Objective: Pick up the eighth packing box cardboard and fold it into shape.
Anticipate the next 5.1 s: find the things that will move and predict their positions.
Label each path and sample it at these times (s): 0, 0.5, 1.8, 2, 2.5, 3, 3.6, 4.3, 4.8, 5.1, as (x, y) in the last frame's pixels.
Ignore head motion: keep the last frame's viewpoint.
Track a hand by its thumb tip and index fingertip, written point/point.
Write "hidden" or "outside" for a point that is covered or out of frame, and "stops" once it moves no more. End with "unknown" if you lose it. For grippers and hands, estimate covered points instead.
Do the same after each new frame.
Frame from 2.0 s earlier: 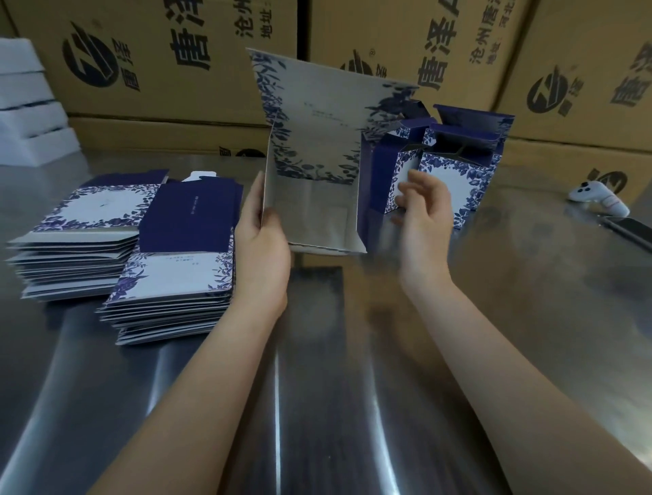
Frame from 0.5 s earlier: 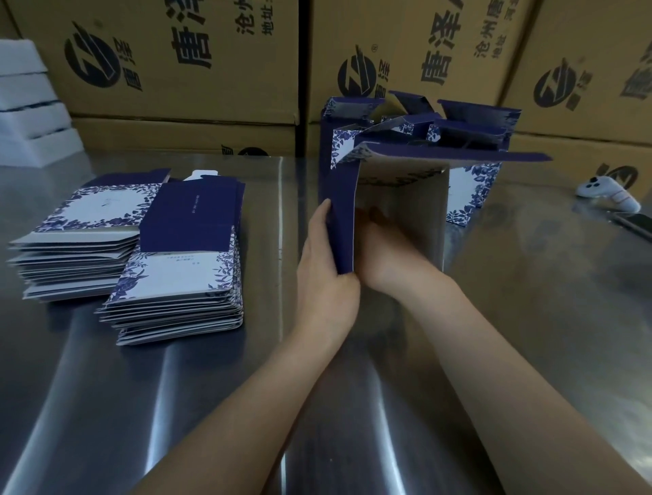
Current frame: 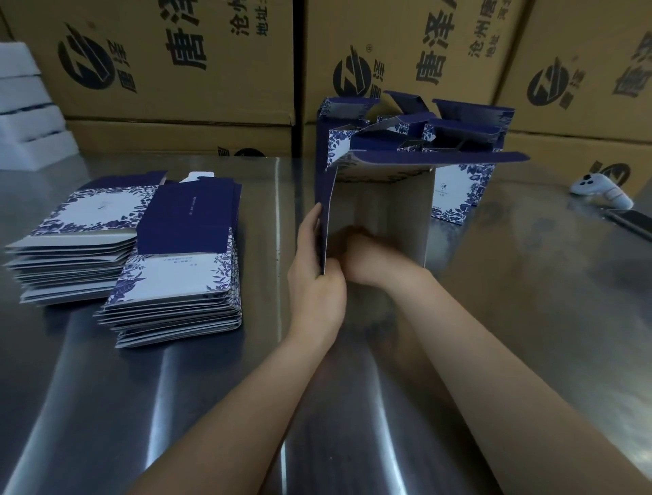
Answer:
navy and white floral packing box: (379, 212) (362, 217) (358, 206) (345, 193) (331, 181) (334, 188) (337, 188) (331, 202) (332, 225) (332, 228)
left hand: (325, 267)/(318, 209) (320, 250)/(302, 196) (316, 242)/(285, 192) (302, 245)/(258, 182) (285, 234)/(261, 156) (297, 227)/(281, 149) (307, 189)/(297, 152) (293, 203)/(258, 143) (294, 202)/(258, 136) (294, 206)/(257, 135)
right hand: (328, 255)/(329, 268) (313, 239)/(325, 227) (310, 244)/(314, 253) (318, 214)/(302, 207) (424, 165)/(399, 143) (376, 186)/(375, 155) (378, 188)/(375, 153) (373, 191)/(373, 140) (372, 194)/(362, 161) (373, 195)/(360, 166)

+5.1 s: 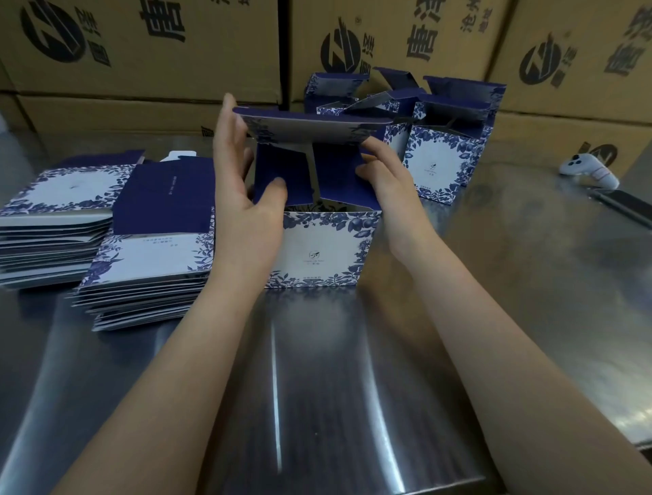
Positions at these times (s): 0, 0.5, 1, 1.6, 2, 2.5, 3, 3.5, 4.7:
left hand: (277, 182)/(234, 105) (251, 174)/(275, 154) (268, 169)/(268, 149) (280, 176)/(283, 152) (281, 186)/(293, 163) (286, 189)/(289, 169) (297, 189)/(296, 175) (300, 188)/(301, 173) (269, 179)/(272, 154)
right hand: (360, 171)/(347, 142) (363, 163)/(350, 146) (375, 149)/(342, 139) (355, 177)/(340, 161) (349, 185)/(341, 171) (345, 187)/(341, 175) (328, 193)/(322, 175) (326, 190)/(325, 173) (348, 187)/(344, 172)

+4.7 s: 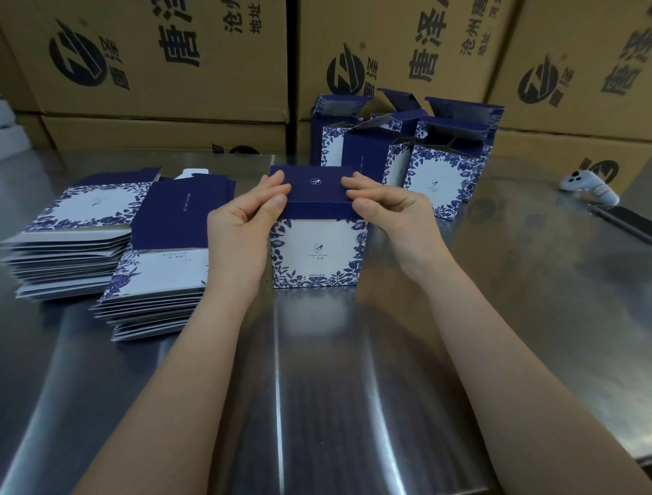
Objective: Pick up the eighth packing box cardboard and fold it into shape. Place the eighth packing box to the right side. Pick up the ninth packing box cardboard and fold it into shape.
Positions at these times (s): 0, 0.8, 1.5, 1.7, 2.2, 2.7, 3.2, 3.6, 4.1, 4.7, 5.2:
navy and white floral packing box: (318, 226) hidden (357, 173) (359, 170) (367, 156) (389, 153) stops
navy and white floral packing box: (141, 220) (141, 220) (141, 220) (141, 220) (141, 220) (141, 220) (140, 219) (152, 223) (188, 220) (276, 214) (311, 167)
left hand: (279, 199)/(282, 175) (297, 213)/(304, 211) (347, 261)/(352, 268) (349, 264)/(354, 270) (349, 268)/(355, 275) (330, 236)/(339, 237) (240, 226)/(223, 200) (233, 255)/(240, 230) (276, 248)/(274, 223) (359, 257)/(349, 241) (253, 191)/(215, 157)
right hand: (353, 205)/(349, 192) (376, 190)/(374, 185) (402, 167)/(402, 158) (404, 168)/(401, 153) (395, 169)/(413, 142) (374, 201)/(378, 172) (333, 247)/(314, 244) (329, 254)/(309, 252) (322, 246)/(306, 240) (338, 230)/(345, 236) (375, 216)/(369, 202)

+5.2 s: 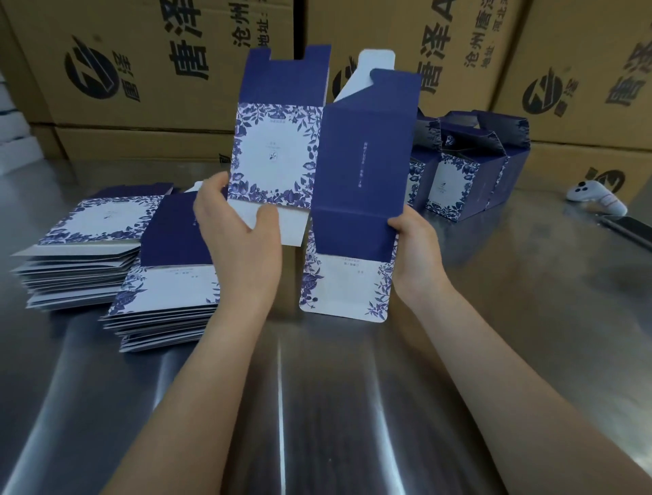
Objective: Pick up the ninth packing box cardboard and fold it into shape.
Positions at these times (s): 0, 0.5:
navy and white floral packing box: (318, 179) (312, 148)
left hand: (261, 203)/(225, 169) (239, 185)/(200, 155)
right hand: (382, 227)/(375, 214) (410, 199)/(394, 179)

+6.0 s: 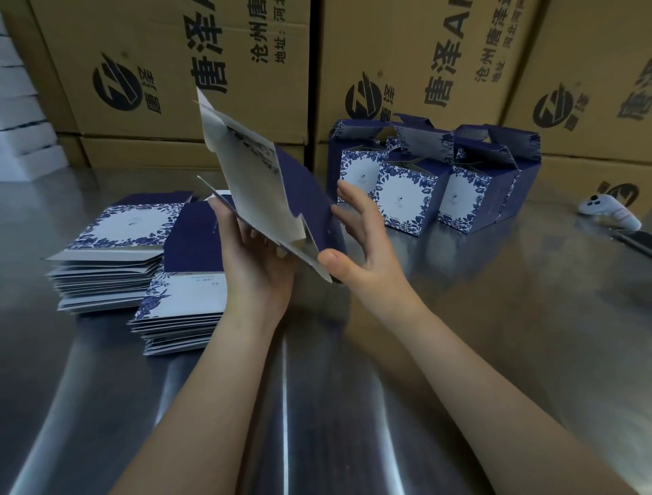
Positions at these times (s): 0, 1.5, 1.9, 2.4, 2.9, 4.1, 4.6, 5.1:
navy and white floral packing box: (280, 199) (342, 190) (337, 192) (337, 192) (338, 194) (349, 202) (354, 207) (349, 211)
left hand: (226, 207)/(267, 206) (293, 217)/(308, 182) (282, 221)/(274, 161) (304, 210)/(268, 157) (306, 219)/(266, 159) (306, 236)/(318, 187) (308, 245)/(332, 206) (310, 228)/(325, 204)
right hand: (313, 249)/(337, 184) (395, 218)/(389, 178) (404, 210)/(398, 170) (388, 203)/(396, 176) (385, 208)/(406, 174) (382, 204)/(385, 162) (395, 197)/(388, 153) (399, 199)/(393, 155)

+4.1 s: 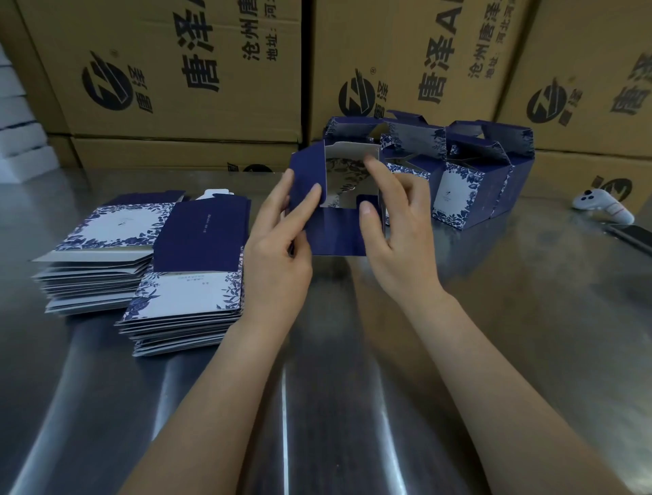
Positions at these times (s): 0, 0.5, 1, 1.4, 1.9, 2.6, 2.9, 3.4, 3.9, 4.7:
navy and white floral packing box: (338, 199) (344, 204) (338, 208) (343, 208) (336, 214) (333, 219) (332, 219) (334, 219) (330, 218) (329, 216)
left hand: (296, 233)/(307, 185) (298, 243)/(322, 203) (300, 226)/(315, 201) (308, 223)/(312, 195) (302, 219)/(288, 187) (295, 215)/(282, 193) (294, 212)/(279, 192) (297, 211)/(282, 187) (294, 208)/(278, 182) (314, 211)/(277, 183)
right hand: (372, 200)/(375, 158) (384, 194)/(377, 149) (388, 195)/(382, 150) (380, 206)/(386, 152) (370, 206)/(395, 168) (373, 211)/(388, 176) (371, 211)/(388, 175) (374, 211)/(379, 158) (374, 198)/(362, 178) (343, 220)/(368, 167)

